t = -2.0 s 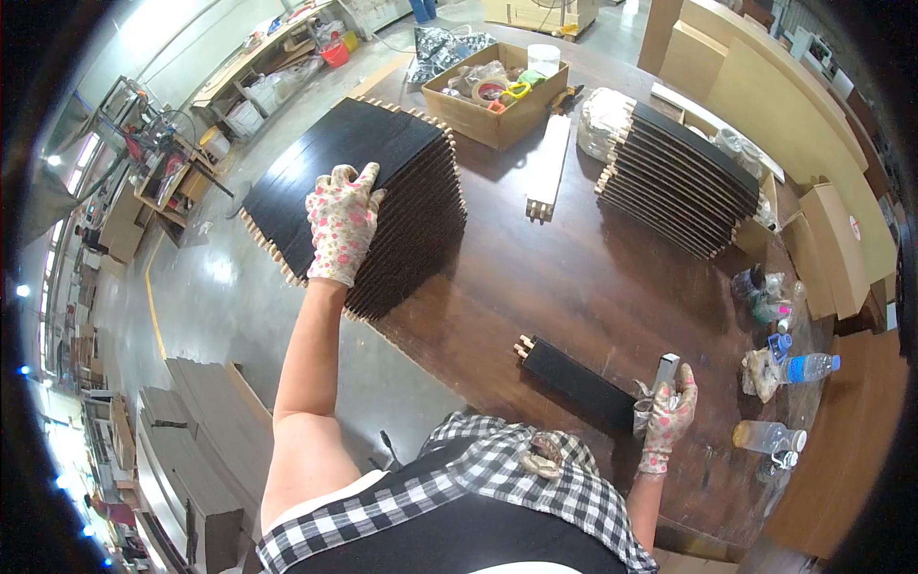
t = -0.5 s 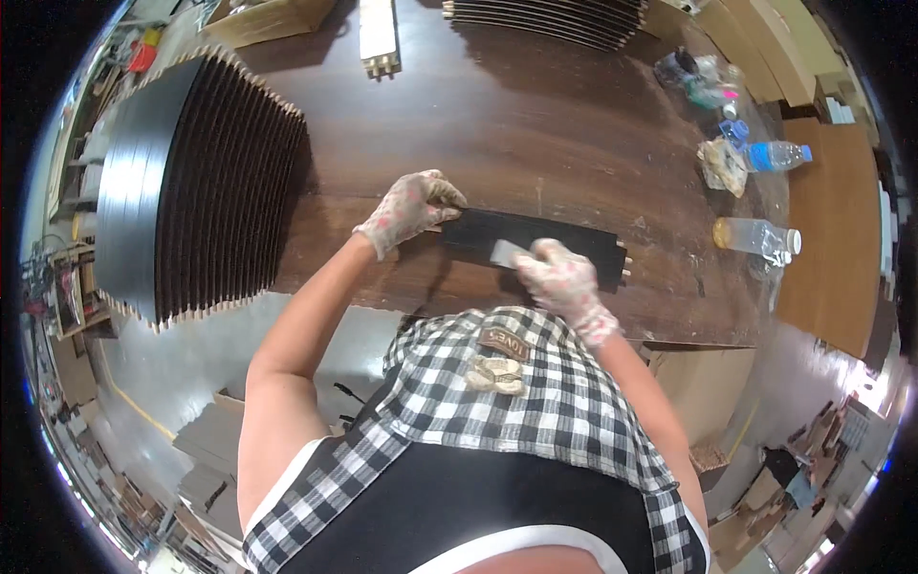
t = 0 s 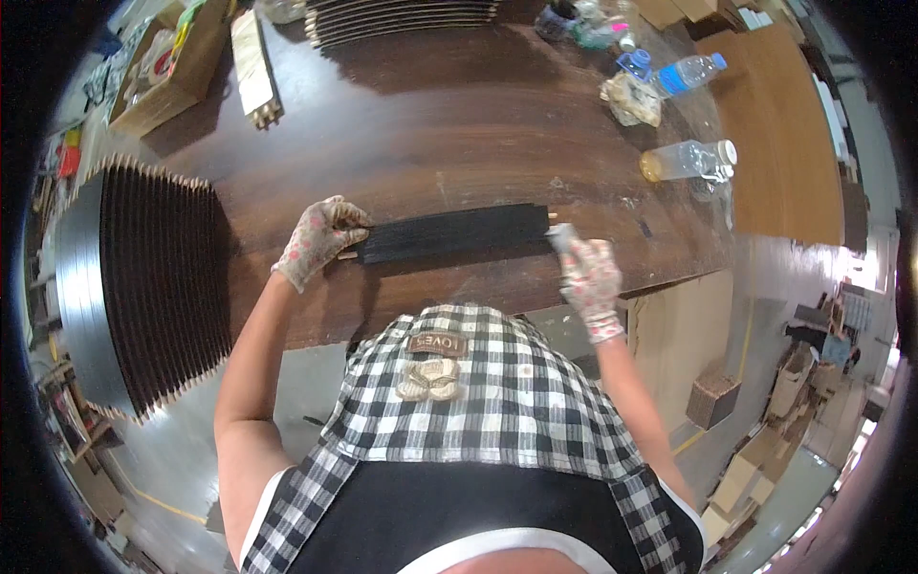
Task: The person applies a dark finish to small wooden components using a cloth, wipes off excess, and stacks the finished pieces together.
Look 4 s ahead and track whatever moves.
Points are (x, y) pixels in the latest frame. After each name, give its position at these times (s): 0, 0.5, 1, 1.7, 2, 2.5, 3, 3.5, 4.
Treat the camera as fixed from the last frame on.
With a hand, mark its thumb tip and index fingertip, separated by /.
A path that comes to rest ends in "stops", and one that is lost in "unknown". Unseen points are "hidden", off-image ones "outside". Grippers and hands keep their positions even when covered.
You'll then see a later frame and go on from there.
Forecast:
black wooden slat with dowels: (453, 232) (471, 225) (443, 223) (451, 235) (439, 230) (458, 230) (446, 230) (439, 230) (424, 235)
small sponge applicator block: (564, 240) (586, 227) (575, 222) (358, 224) (573, 189) (358, 268) (584, 227) (541, 270) (483, 161)
stained cloth rag: hidden (576, 253) (578, 268) (593, 237) (599, 224) (589, 249) (579, 275) (539, 312) (475, 214)
left hand: (367, 239)/(367, 228) (408, 253)/(415, 210) (403, 264)/(430, 237) (431, 276)/(443, 252) (408, 274)/(424, 251) (385, 228)/(383, 219) (384, 235)/(384, 207) (441, 251)/(451, 205) (412, 255)/(373, 205)
right hand: (565, 253)/(567, 243) (586, 235)/(594, 225) (582, 235)/(586, 220) (374, 228)/(366, 224) (581, 202)/(580, 189) (383, 268)/(378, 263) (585, 241)/(590, 223) (545, 275)/(553, 259) (488, 177)/(504, 145)

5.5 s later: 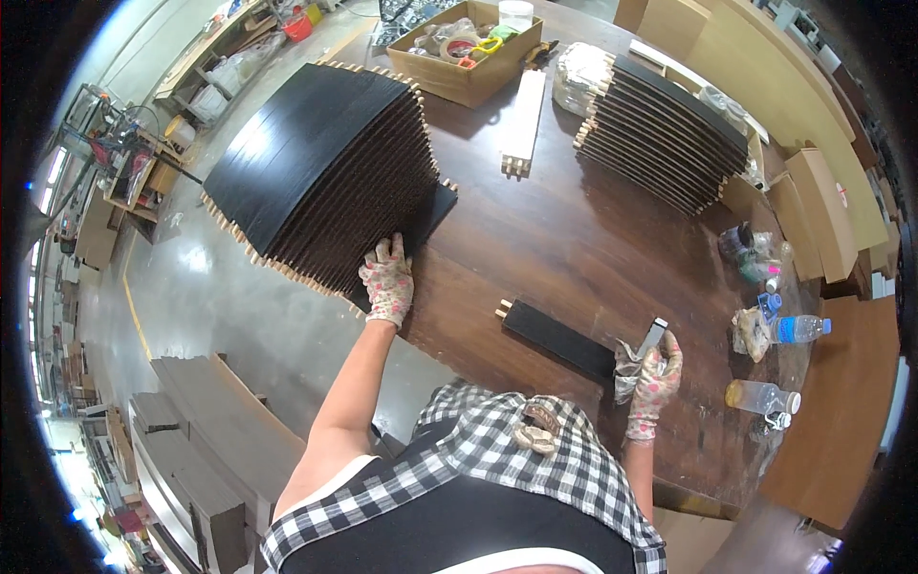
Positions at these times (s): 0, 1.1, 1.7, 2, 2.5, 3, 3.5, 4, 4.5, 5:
black wooden slat with dowels: (410, 238) (439, 246) stops
black wooden slat with dowels: (562, 343) (571, 351) (581, 354) (576, 350) (580, 364) (590, 368) (584, 370) (601, 374) (598, 372) (596, 368)
small sponge applicator block: (653, 337) (656, 376) (509, 333) (653, 404) (664, 376) (539, 303) (658, 424) (553, 341) (567, 363) (673, 395)
stained cloth rag: (627, 370) hidden hidden (637, 442) (646, 413) (648, 438) (649, 461) (645, 448) (640, 436) (636, 424)
left hand: (407, 261)/(397, 235) (499, 336)/(520, 331) (519, 310)/(528, 305) (515, 309)/(526, 297) (507, 343)/(533, 332) (525, 340)/(534, 337) (515, 332)/(530, 325) (537, 320)/(548, 319) (534, 321)/(556, 310) (535, 320)/(565, 303)
right hand: (652, 348)/(666, 333) (658, 385)/(658, 370) (526, 340)/(519, 332) (651, 413)/(659, 401) (664, 391)/(675, 376) (543, 316)/(546, 307) (657, 436)/(664, 423) (560, 356)/(559, 348) (574, 382)/(573, 378) (665, 402)/(690, 399)

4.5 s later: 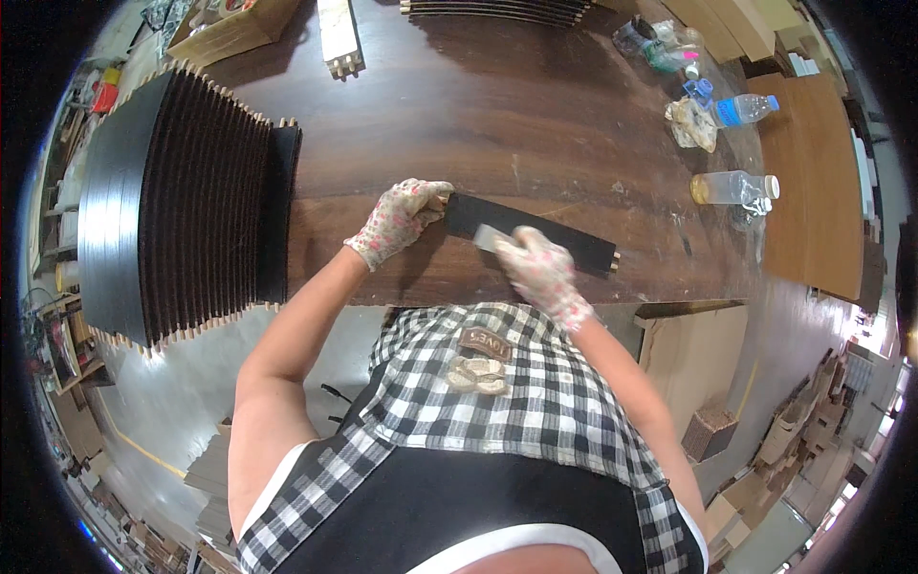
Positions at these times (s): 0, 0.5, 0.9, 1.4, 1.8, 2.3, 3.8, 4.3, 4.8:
black wooden slat with dowels: (531, 231) (527, 229) (565, 230) (579, 238) (548, 234) (550, 245) (548, 252) (538, 204) (535, 201)
small sponge applicator block: (491, 238) (627, 219) (479, 168) (529, 203) (551, 203) (544, 193) (663, 197) (670, 176) (679, 68)
stained cloth rag: (613, 276) (602, 265) (589, 258) (571, 250) (554, 242) (540, 244) (632, 223) (622, 203) (637, 127)
left hand: (433, 213)/(449, 190) (432, 212)/(453, 179) (476, 226)/(479, 209) (506, 257)/(515, 211) (486, 250)/(494, 209) (540, 203)/(540, 183) (504, 285)/(516, 227) (521, 238)/(513, 215) (495, 198)/(521, 217)
right hand: (510, 254)/(506, 251) (623, 229)/(648, 215) (477, 188)/(504, 149) (528, 217)/(544, 194) (586, 222)/(590, 211) (557, 213)/(562, 194) (653, 196)/(668, 188) (654, 183)/(682, 168) (657, 77)/(696, 65)

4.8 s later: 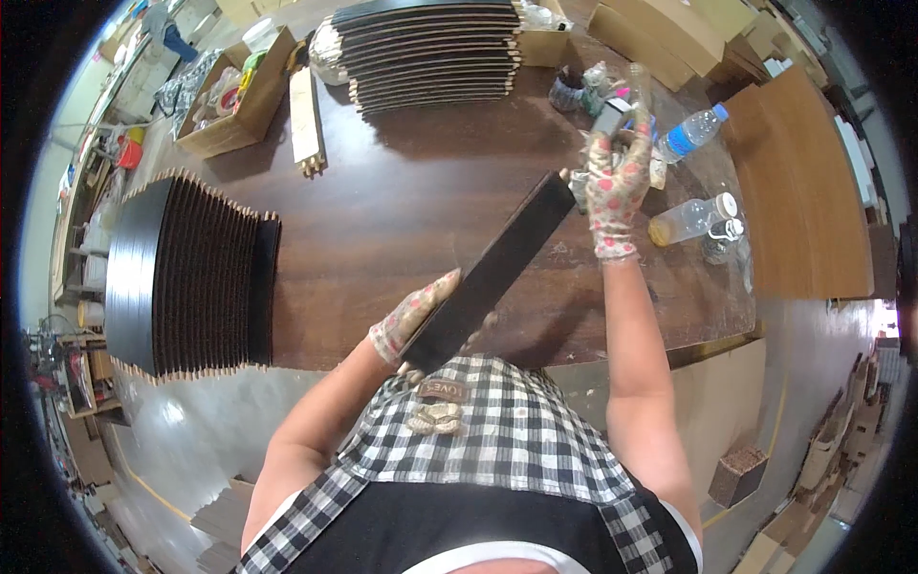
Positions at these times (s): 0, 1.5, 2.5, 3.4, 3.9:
black wooden slat with dowels: (491, 273) (269, 291) (269, 309) (266, 294) (266, 294)
small sponge applicator block: (611, 118) (530, 249) (503, 252) (561, 121) (551, 114)
stained cloth rag: (581, 187) (519, 302) (503, 302) (536, 151) (530, 147)
left hand: (453, 273)/(486, 288) (267, 317)/(262, 293) (277, 389)/(261, 387) (363, 154)/(346, 128) (379, 130)/(362, 103)
right hand: (591, 134)/(628, 110) (528, 260)/(533, 244) (502, 261)/(504, 248) (555, 119)/(561, 118) (544, 112)/(547, 114)

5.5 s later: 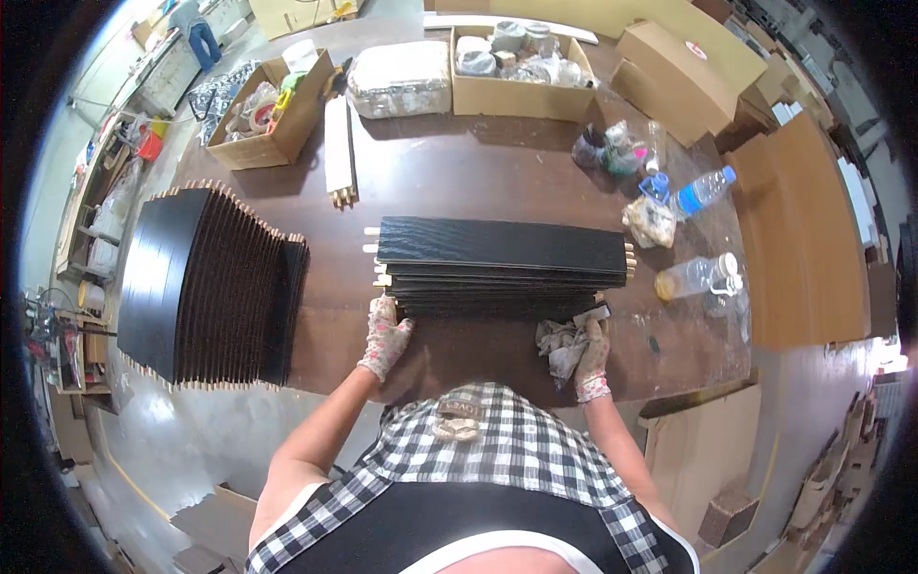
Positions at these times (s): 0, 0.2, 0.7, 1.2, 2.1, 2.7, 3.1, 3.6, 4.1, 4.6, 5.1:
stack of black wooden slats: (498, 273) (501, 291) (506, 302) stops
black wooden slat with dowels: (502, 244) (504, 260) (595, 293) (676, 325) (649, 310) (591, 257) (533, 269) (541, 280) stops
small sponge applicator block: (592, 316) (594, 332) (594, 328) (633, 334) (665, 368) (676, 333) (665, 342) (644, 391) (663, 362) (687, 346) (674, 323)
stained cloth rag: (561, 347) (559, 364) (559, 361) (610, 368) (639, 399) (647, 375) (632, 381) (613, 435) (662, 402) (664, 320) (664, 320)
clear cut bottle top with white cap and handle: (721, 297) (721, 297) (721, 297) (721, 297) (721, 297) (721, 297) (721, 297) (721, 297) (721, 297) (721, 297) (760, 267)
left hand: (406, 320)/(398, 297) (398, 335)/(395, 309) (423, 258)/(459, 226) (574, 365)/(606, 337) (650, 356)/(639, 345) (505, 327)/(505, 224) (454, 296)/(485, 221) (571, 383)/(598, 358) (669, 367)/(664, 341) (694, 346)/(686, 331) (681, 322)/(670, 304)
right hand: (589, 317)/(586, 306) (592, 336)/(588, 326) (590, 327)/(590, 316) (634, 334)/(633, 328) (665, 372)/(660, 359) (675, 340)/(666, 327) (664, 350)/(658, 334) (652, 407)/(635, 375) (667, 378)/(664, 359) (721, 311)/(719, 304) (767, 267)/(772, 252)

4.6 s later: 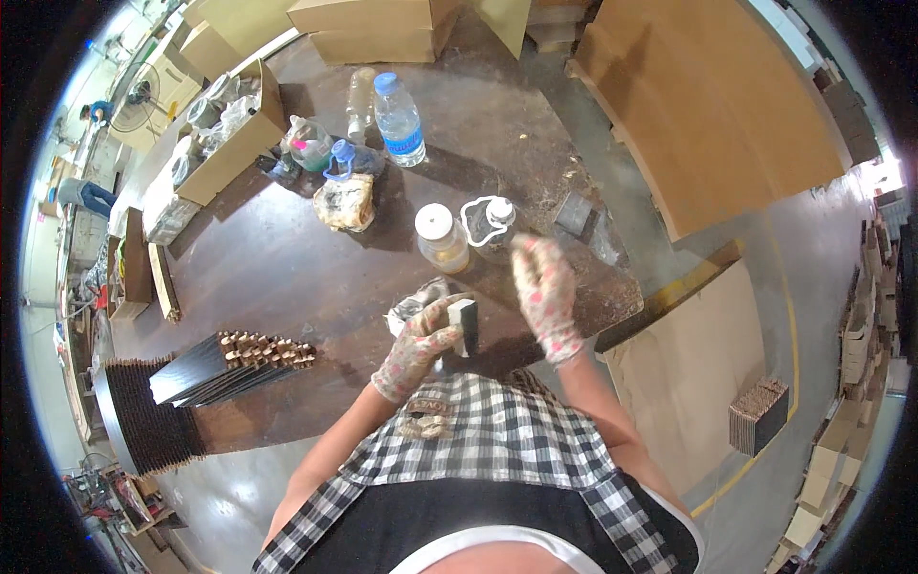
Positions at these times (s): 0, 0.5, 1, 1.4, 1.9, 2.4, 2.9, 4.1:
small sponge applicator block: (463, 327) (468, 290) (479, 292) (495, 300) (495, 280) (489, 282) (497, 283) (482, 265)
clear cut bottle top with white cap and handle: (491, 227) (528, 160) (516, 167) stops
thin stain brush: hidden (504, 240) (504, 240) (508, 236) (509, 235) (510, 241) (500, 240) (527, 235)
left hand: (461, 329)/(469, 302) (468, 289)/(464, 265) (469, 285)/(487, 275) (485, 292)/(502, 276) (481, 275)/(498, 264) (484, 278)/(489, 260) (491, 281)/(499, 258) (464, 260)/(483, 254)
right hand: (513, 252)/(516, 240) (553, 149)/(554, 120) (512, 262)/(506, 239) (516, 227)/(520, 228) (519, 225)/(520, 225) (517, 229)/(521, 231) (509, 236)/(513, 237) (557, 240)/(550, 238)

